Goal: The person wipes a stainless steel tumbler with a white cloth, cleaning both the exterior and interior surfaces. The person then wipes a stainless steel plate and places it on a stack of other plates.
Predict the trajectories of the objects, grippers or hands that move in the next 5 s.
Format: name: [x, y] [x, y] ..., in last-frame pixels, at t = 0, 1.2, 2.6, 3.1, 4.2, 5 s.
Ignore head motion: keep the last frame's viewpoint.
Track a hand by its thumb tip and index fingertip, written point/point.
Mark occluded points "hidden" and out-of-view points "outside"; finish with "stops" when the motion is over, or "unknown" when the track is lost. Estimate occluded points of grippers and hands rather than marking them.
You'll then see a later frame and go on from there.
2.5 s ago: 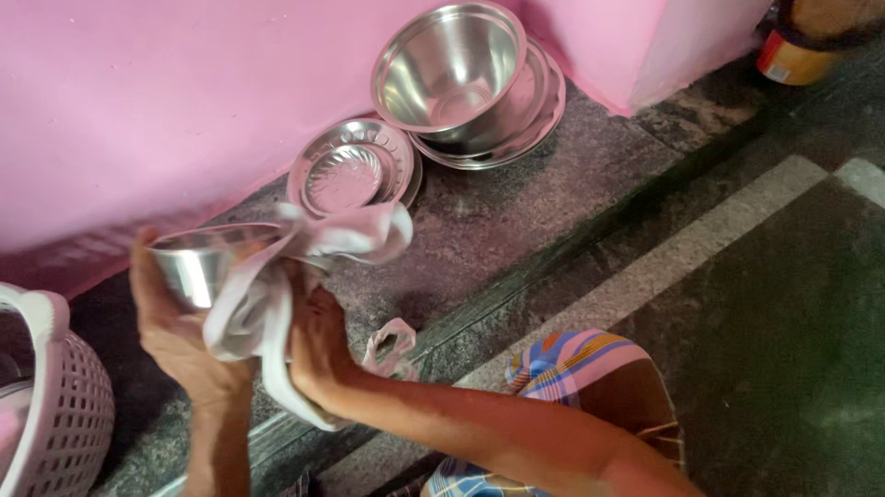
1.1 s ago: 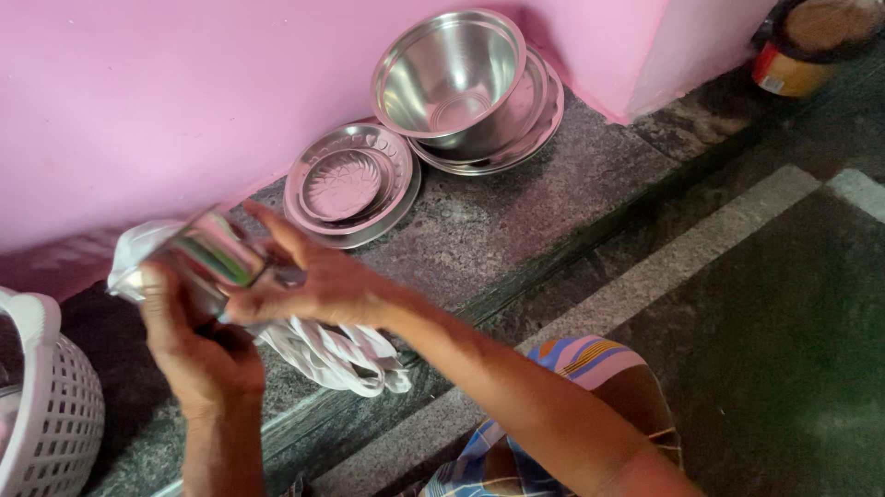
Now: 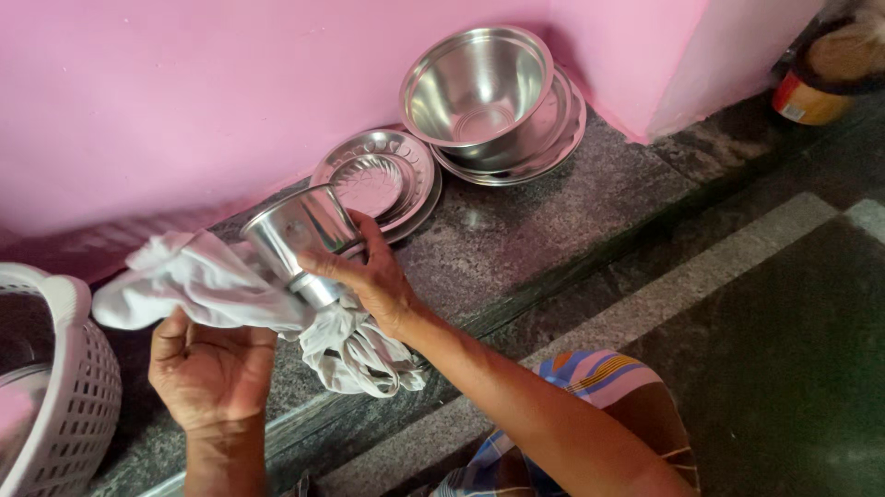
stainless steel mixer jar: [307, 242] [324, 234] [357, 241] [345, 240] [327, 279] [303, 251]
white cloth: [242, 297] [289, 247] [324, 253] [326, 268] [303, 252] [268, 240]
left hand: [190, 309]/[206, 277] [284, 237]/[285, 244] [318, 237]/[303, 270] [297, 220]/[298, 260] [295, 234]/[267, 275] [248, 204]/[252, 243]
right hand: [311, 264]/[338, 215] [337, 213]/[331, 214] [368, 213]/[345, 219] [372, 214]/[346, 222] [292, 339]/[317, 223] [300, 323]/[309, 244]

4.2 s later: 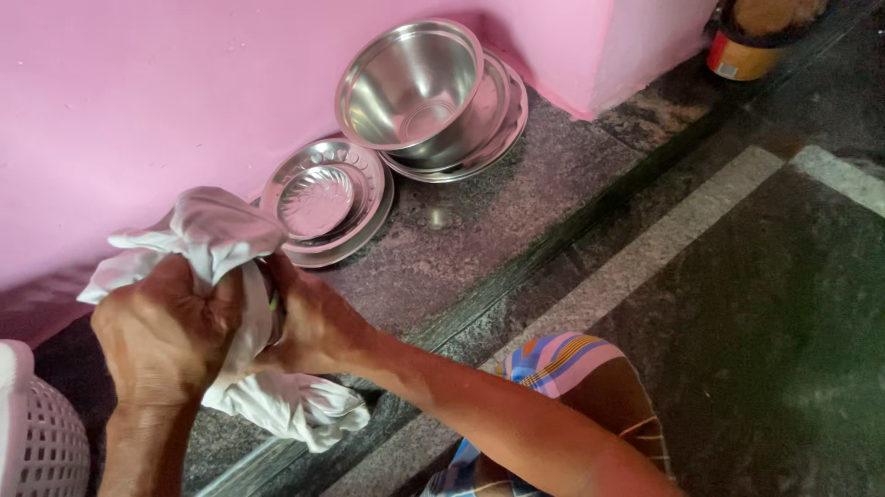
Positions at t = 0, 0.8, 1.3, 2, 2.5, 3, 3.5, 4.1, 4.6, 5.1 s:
stainless steel mixer jar: [263, 301] [235, 275] [249, 308] [230, 314] [252, 295] [219, 311] [242, 340] [232, 303] [234, 324] [224, 325]
white cloth: [232, 276] [188, 269] [227, 282] [176, 289] [202, 283] [152, 314] [193, 310] [169, 306] stops
left hand: [219, 259]/[196, 305] [157, 235]/[173, 275] [199, 272]/[159, 253] [157, 301]/[191, 254] [226, 279]/[149, 266] [142, 314]/[144, 281] [192, 326]/[182, 280] [168, 311]/[138, 272] [178, 324]/[134, 295] [156, 323]/[174, 294]
right hand: [231, 368]/[244, 245] [238, 351]/[244, 267] [233, 348]/[237, 329] [253, 354]/[227, 331] [247, 335]/[249, 258] [236, 363]/[229, 295] [256, 360]/[233, 319] [257, 366]/[242, 284] [225, 385]/[218, 259] [247, 301]/[224, 302]

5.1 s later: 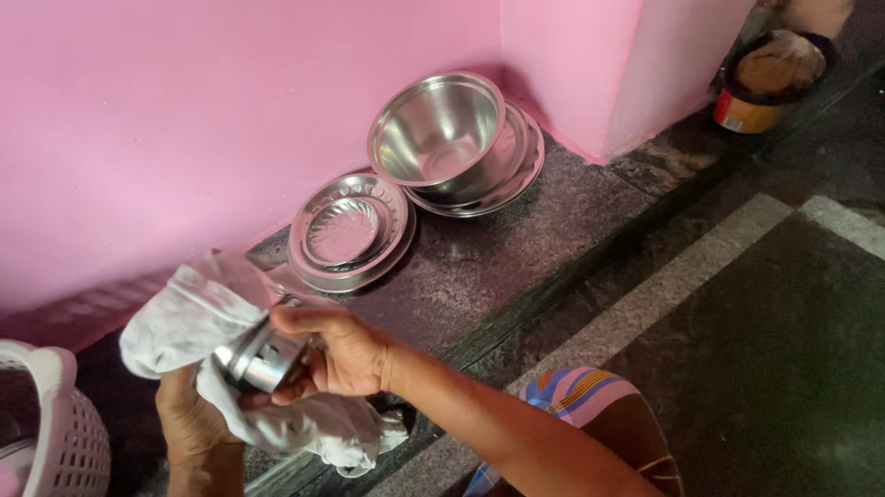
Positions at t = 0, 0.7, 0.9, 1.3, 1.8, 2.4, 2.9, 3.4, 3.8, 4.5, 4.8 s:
stainless steel mixer jar: [259, 345] [260, 313] [249, 331] [276, 325] [267, 265] [283, 275] [275, 293] [272, 268] [261, 294] [245, 296] [251, 293]
white cloth: [205, 331] [198, 322] [184, 334] [234, 324] [158, 351] [267, 387] [299, 398] [280, 327] [261, 361] [255, 361] [274, 364]
left hand: [196, 341]/[211, 314] [162, 324]/[221, 307] [170, 331]/[219, 305] [245, 311]/[224, 294] [116, 369]/[171, 328] [238, 369]/[258, 353] [257, 384]/[279, 363] [252, 296]/[249, 280] [221, 326]/[225, 307] [211, 323]/[215, 302] [221, 329]/[223, 308]
right hand: [284, 324]/[257, 323] [303, 305]/[241, 341] [265, 367]/[252, 333] [275, 374]/[283, 277] [278, 332]/[290, 244] [285, 342]/[325, 255] [290, 357]/[317, 258] [293, 319]/[307, 254] [284, 347]/[288, 312] [274, 362]/[280, 264] [278, 345]/[286, 273]

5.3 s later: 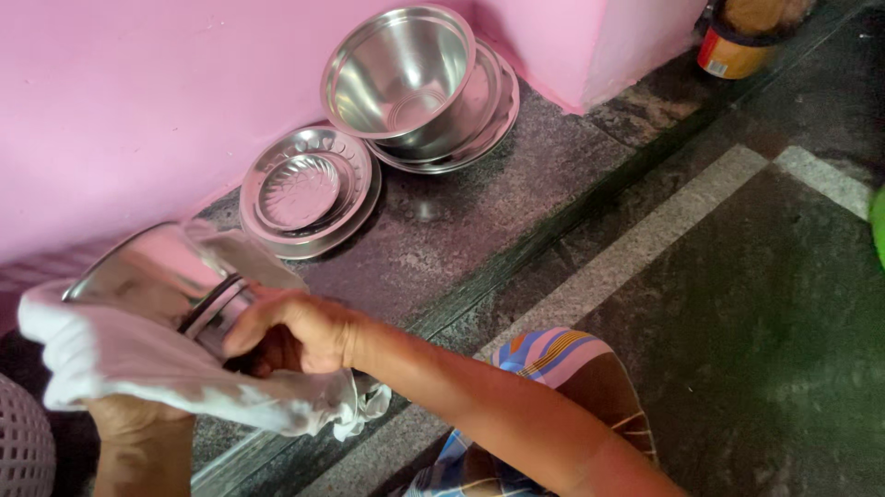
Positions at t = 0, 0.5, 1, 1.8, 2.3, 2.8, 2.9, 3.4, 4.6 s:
stainless steel mixer jar: [166, 287] [182, 280] [194, 285] [194, 249] [180, 295] [197, 359] [183, 355] [106, 350] [170, 320]
white cloth: [166, 366] [169, 349] [148, 338] [270, 386] [286, 395] [286, 395] [286, 395] [226, 319] [325, 276]
left hand: [140, 328]/[144, 300] [161, 323]/[167, 294] [176, 320]/[181, 291] [245, 354]/[251, 340] [71, 335]/[81, 318] [148, 342]/[150, 321] [118, 349]/[130, 337] [62, 333]/[36, 306] [160, 314]/[95, 261]
right hand: [245, 339]/[228, 305] [215, 368]/[222, 247] [222, 352]/[217, 237] [258, 276]/[231, 238] [235, 363]/[206, 239] [255, 391]/[225, 264] [268, 401]/[245, 285] [242, 258]/[239, 259] [287, 211]/[265, 183]

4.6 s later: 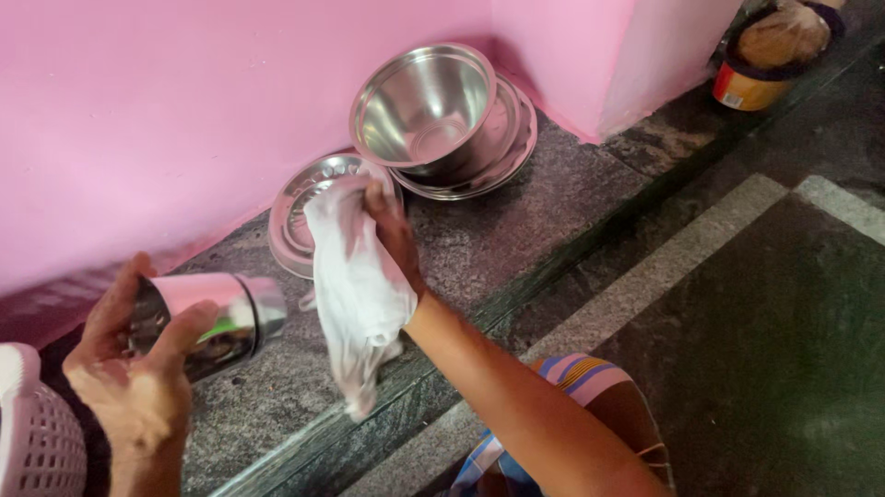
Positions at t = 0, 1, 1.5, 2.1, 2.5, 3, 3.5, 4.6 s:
stainless steel mixer jar: [207, 323] [244, 317] [218, 310] [213, 337] [234, 317] [231, 317] [245, 302] [192, 348]
white cloth: [357, 283] [349, 347] [300, 333] [283, 332] [342, 353] [320, 340] [325, 293] [257, 323]
left hand: [200, 317]/[144, 267] [275, 339]/[237, 266] [212, 299]/[182, 253] [184, 293]/[199, 281] [242, 320]/[217, 260] [231, 306]/[200, 262] [161, 280]/[203, 277] [134, 304]/[190, 282]
right hand: [318, 224]/[296, 198] [277, 285]/[252, 266] [250, 298]/[249, 252] [237, 340]/[249, 266] [264, 290]/[238, 281] [263, 296]/[250, 269] [317, 227]/[293, 209] [217, 358]/[218, 327]

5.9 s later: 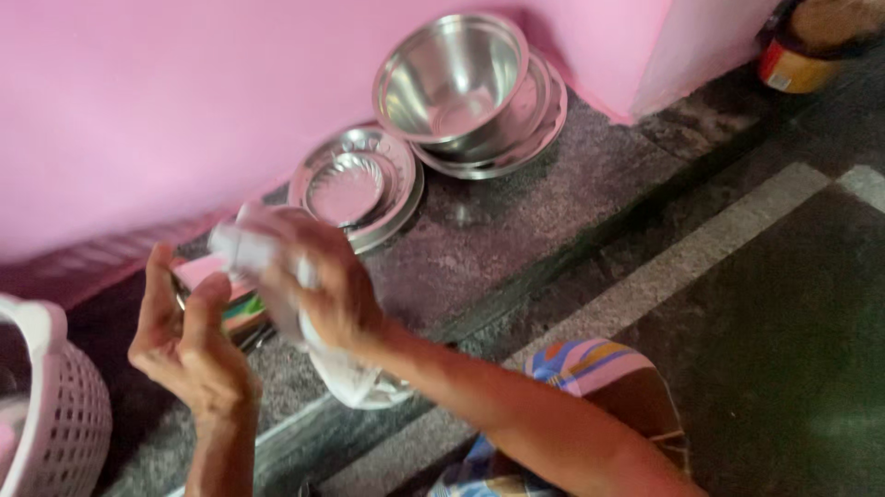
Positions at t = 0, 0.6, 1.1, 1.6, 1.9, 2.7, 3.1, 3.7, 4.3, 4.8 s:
stainless steel mixer jar: [228, 297] [241, 282] [214, 287] [235, 288] [253, 294] [209, 289] [243, 293] [228, 298] [230, 296] [240, 302]
white cloth: [304, 311] [364, 270] [280, 262] [322, 310] [356, 334] [358, 289] [358, 285] [369, 323] [359, 325] [366, 327]
left hand: [225, 291]/[185, 252] [150, 277]/[176, 239] [144, 272]/[166, 228] [171, 265]/[197, 246] [228, 285]/[185, 242] [147, 299]/[142, 245] [162, 293]/[189, 265] [167, 286]/[178, 233] [169, 276]/[191, 227] [186, 249]/[231, 246]
right hand: [262, 268]/[246, 227] [365, 171]/[342, 165] [246, 274]/[262, 221] [253, 280]/[268, 228] [295, 254]/[296, 238] [358, 188]/[323, 189] [347, 201]/[326, 187] [318, 259]/[298, 214] [312, 266]/[292, 224] [313, 276]/[288, 235]

